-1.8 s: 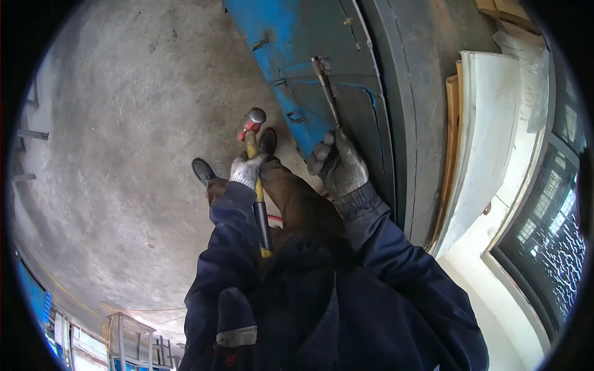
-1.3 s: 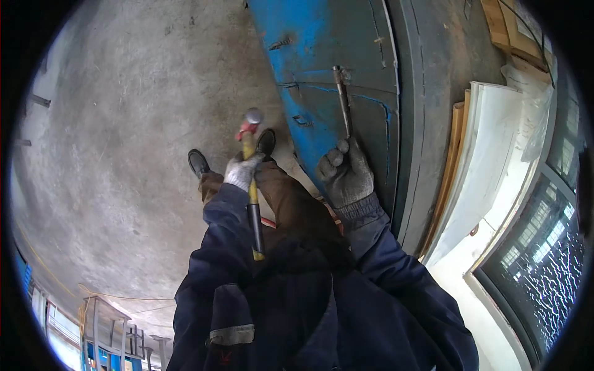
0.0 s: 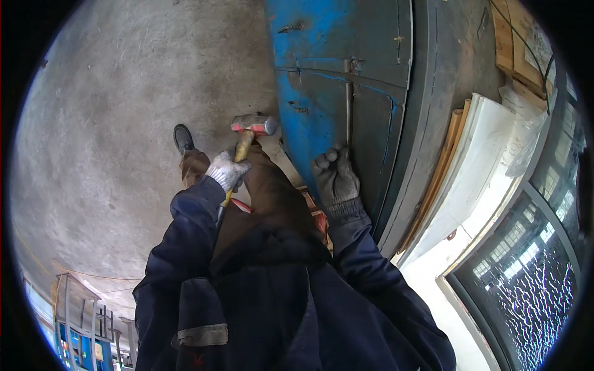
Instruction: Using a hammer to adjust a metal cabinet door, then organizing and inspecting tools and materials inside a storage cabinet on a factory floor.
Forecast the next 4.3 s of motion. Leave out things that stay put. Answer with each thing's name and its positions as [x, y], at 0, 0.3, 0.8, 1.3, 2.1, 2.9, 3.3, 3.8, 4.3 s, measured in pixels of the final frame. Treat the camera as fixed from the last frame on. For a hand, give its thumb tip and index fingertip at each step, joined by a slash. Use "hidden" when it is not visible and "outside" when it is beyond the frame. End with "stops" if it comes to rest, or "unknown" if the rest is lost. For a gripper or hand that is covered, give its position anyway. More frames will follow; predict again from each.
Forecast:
red-headed hammer with yellow handle: [245, 143] [238, 153] [228, 153] [225, 151] [291, 96] [291, 97] [291, 99] [281, 109] [248, 124]
blue metal cabinet door with bar handle: [341, 127] [335, 129] [328, 127] [327, 129] [344, 129] [344, 128] [344, 129] [341, 126] [336, 131]
left hand: [251, 161]/[244, 160] [243, 173]/[237, 168] [235, 174]/[228, 174] [229, 171]/[224, 170] [288, 119]/[282, 112] [292, 118]/[280, 115] [290, 121]/[278, 114] [282, 129]/[269, 125] [255, 144]/[242, 141]
right hand: [350, 154]/[340, 147] [347, 146]/[337, 139] [342, 142]/[331, 134] [343, 143]/[334, 135] [354, 143]/[347, 137] [347, 132]/[335, 126] [351, 134]/[337, 127] [346, 130]/[334, 124] [351, 153]/[341, 147]

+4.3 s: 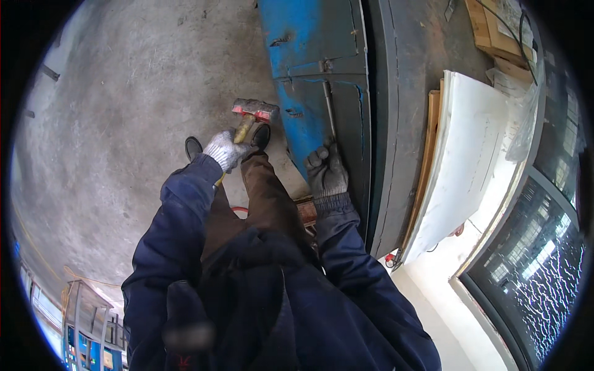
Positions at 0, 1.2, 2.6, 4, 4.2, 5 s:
red-headed hammer with yellow handle: [245, 126] [162, 175] [138, 196] [142, 193] [139, 190] [133, 186]
blue metal cabinet door with bar handle: [325, 127] [282, 177] [128, 161] [228, 166] [231, 168] [254, 209]
blue metal cabinet door: [311, 32] [311, 32] [203, 5] outside stops
left hand: [251, 144]/[241, 142] [165, 196]/[161, 192] [142, 210]/[138, 209] [143, 205]/[140, 203] [140, 202]/[137, 201] [132, 199]/[129, 196]
right hand: [339, 146]/[329, 141] [261, 178]/[257, 177] [116, 70]/[112, 33] [217, 212]/[222, 203] [214, 217]/[218, 207] [209, 260]/[213, 247]

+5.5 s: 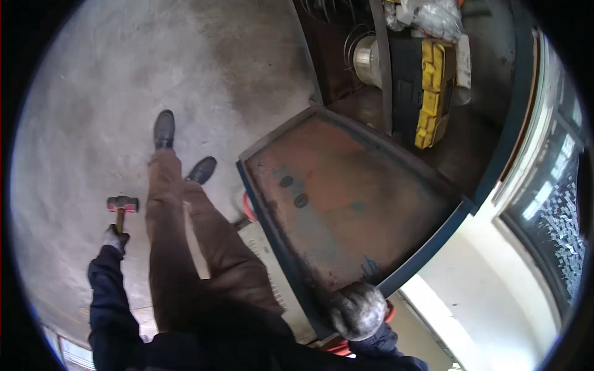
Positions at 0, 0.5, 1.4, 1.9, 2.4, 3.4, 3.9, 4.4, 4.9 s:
red-headed hammer with yellow handle: [121, 217] [122, 215] [111, 210] [115, 212] [110, 223] [121, 215] [106, 185] [87, 177] [104, 190]
blue metal cabinet door with bar handle: [348, 204] [326, 188] [352, 196] [348, 187] [350, 182] [351, 191] stops
yellow and black toolbox: [424, 91] [424, 91] [424, 91] [424, 91] [424, 91] [424, 91] [424, 91] [424, 91] [400, 91]
left hand: [125, 235]/[120, 232] [128, 231]/[123, 229] [115, 225]/[111, 222] [119, 226]/[115, 225] [116, 236]/[112, 235] [131, 235]/[123, 234] [111, 208]/[104, 205] [89, 200]/[83, 198] [106, 215]/[99, 210]
right hand: [336, 311]/[336, 297] [337, 309]/[335, 294] [362, 284]/[363, 282] [374, 260]/[371, 264] [371, 246]/[371, 254] [382, 140]/[379, 139] [450, 97]/[461, 100] [455, 97]/[460, 106] [433, 118]/[432, 110]

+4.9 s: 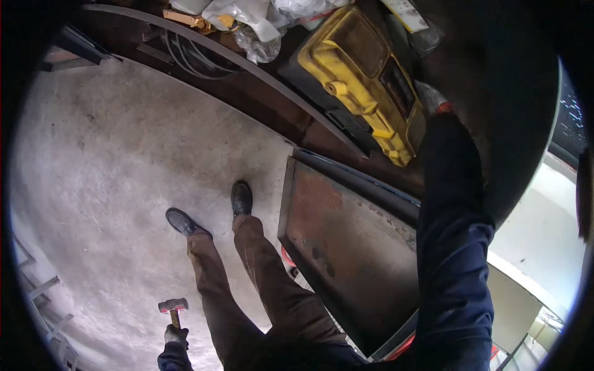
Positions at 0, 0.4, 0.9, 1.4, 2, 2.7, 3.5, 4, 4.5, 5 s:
red-headed hammer with yellow handle: [175, 316] [173, 318] [165, 311] [162, 304] [165, 303] [170, 311] [162, 311] [163, 305] [174, 307] [172, 312]
yellow and black toolbox: [357, 85] [352, 87] [361, 83] [354, 88] [356, 84] [312, 68] [312, 68] [312, 68] [325, 66] [327, 79]
plastic pack of white and orange gloves: [306, 9] [306, 9] [306, 9] [306, 9] [306, 9] outside outside outside stops
left hand: [185, 330]/[178, 329] [185, 331]/[179, 330] [177, 326]/[170, 325] [173, 318]/[167, 321] [174, 316]/[168, 317] [181, 323]/[175, 321] [173, 324]/[167, 321] [175, 319]/[169, 317] [186, 320]/[180, 319] [183, 325]/[178, 324]
right hand: [412, 87]/[406, 78] [413, 83]/[412, 75] [420, 70]/[426, 63] [422, 85]/[420, 88] [409, 76]/[416, 61] outside outside [199, 67]/outside [312, 77]/[306, 37] [319, 62]/[317, 28]

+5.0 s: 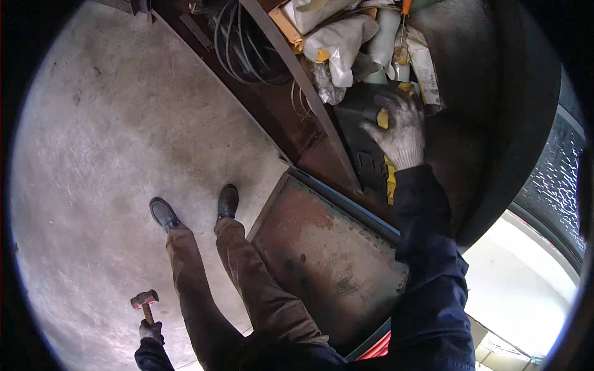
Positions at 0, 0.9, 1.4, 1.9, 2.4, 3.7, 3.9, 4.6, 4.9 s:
red-headed hammer with yellow handle: [147, 310] [133, 299] [127, 297] [114, 284] [113, 283] [128, 288] [129, 290] [113, 281] [116, 285]
yellow and black toolbox: [376, 141] [381, 130] stops
long white printed packet: [423, 70] [423, 70] [423, 70] [423, 70] [424, 51] [437, 63] [444, 90] [448, 122] [451, 104]
left hand: [159, 324]/[153, 323] [143, 315]/[136, 312] [136, 313]/[129, 311] [123, 303]/[117, 299] [120, 298]/[114, 295] [133, 305]/[128, 301] [135, 306]/[130, 303] [119, 297]/[113, 293] [123, 300]/[117, 295]
right hand: [371, 123]/[382, 98] [373, 108]/[380, 97] [411, 82]/[411, 86] [407, 107]/[413, 109] [411, 64]/[419, 60] [428, 87]/[440, 84] [438, 100]/[447, 102] [444, 133]/[453, 134] [437, 124]/[443, 120]

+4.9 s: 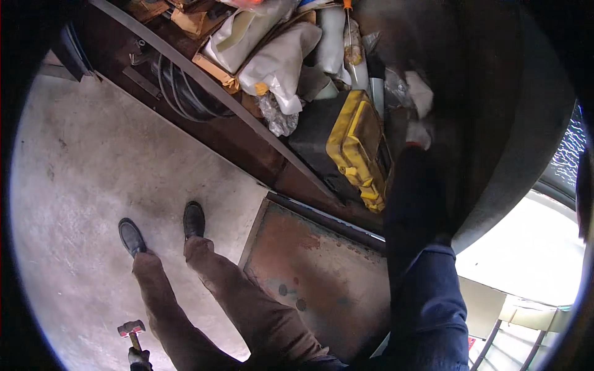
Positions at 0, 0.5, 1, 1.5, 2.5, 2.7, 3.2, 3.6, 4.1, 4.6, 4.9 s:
long white printed packet: [418, 95] [386, 86] [379, 85] [394, 71] [394, 71] [394, 71] [394, 71] [394, 71] [394, 71] hidden hidden
small paint roller with orange handle: [352, 33] [352, 33] [352, 33] [352, 33] [352, 33] [350, 31] [363, 36] [409, 85] hidden hidden hidden
left hand: [143, 350]/[137, 347] [147, 348]/[141, 345] [145, 350]/[139, 349] [150, 355]/[143, 352] [155, 356]/[149, 355] [157, 356]/[150, 354] [152, 359]/[144, 356] [153, 360]/[146, 358] [148, 357]/[141, 355] [157, 358]/[150, 357] [156, 352]/[151, 351]
right hand: [408, 117]/[414, 111] [390, 121]/[391, 112] [384, 120]/[381, 113] [371, 102]/[375, 97] [341, 65]/[347, 54] [344, 61]/[351, 54] [359, 52]/[365, 55] [388, 75]/[390, 77] [366, 82]/[366, 77] outside outside

